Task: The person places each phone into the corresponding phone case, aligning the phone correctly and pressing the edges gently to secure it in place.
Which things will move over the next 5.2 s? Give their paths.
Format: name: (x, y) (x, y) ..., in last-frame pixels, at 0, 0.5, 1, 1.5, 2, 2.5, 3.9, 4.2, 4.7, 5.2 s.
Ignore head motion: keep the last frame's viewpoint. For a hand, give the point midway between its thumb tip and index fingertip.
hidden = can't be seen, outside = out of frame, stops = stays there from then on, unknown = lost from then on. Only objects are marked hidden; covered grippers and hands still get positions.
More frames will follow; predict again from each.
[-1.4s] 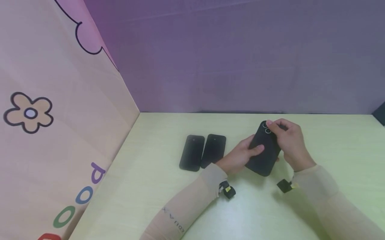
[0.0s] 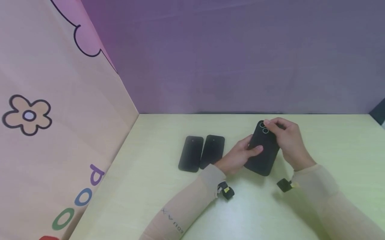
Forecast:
phone in a black case: (263, 148) (267, 143) (271, 141) (272, 140) (271, 141) (272, 142) (274, 141) (273, 141) (270, 139) (262, 134)
left hand: (265, 141) (265, 145) (259, 150) (260, 150) (258, 151) (262, 152) (267, 152) (267, 150) (266, 149) (260, 146)
right hand: (265, 122) (273, 117) (280, 114) (281, 114) (278, 114) (279, 114) (277, 115) (277, 116) (272, 118) (260, 126)

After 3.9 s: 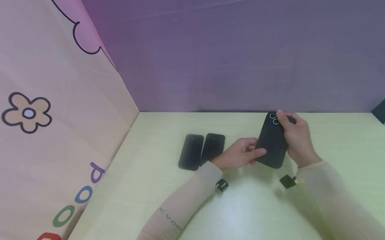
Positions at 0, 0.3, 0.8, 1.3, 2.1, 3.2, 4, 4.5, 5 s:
phone in a black case: (274, 140) (273, 139) (270, 137) (262, 133) (250, 145) (243, 153) stops
left hand: (267, 151) (267, 149) (266, 148) (260, 144) (246, 142) (244, 147) stops
right hand: (277, 114) (277, 114) (273, 117) (261, 125) (254, 138) (249, 147) stops

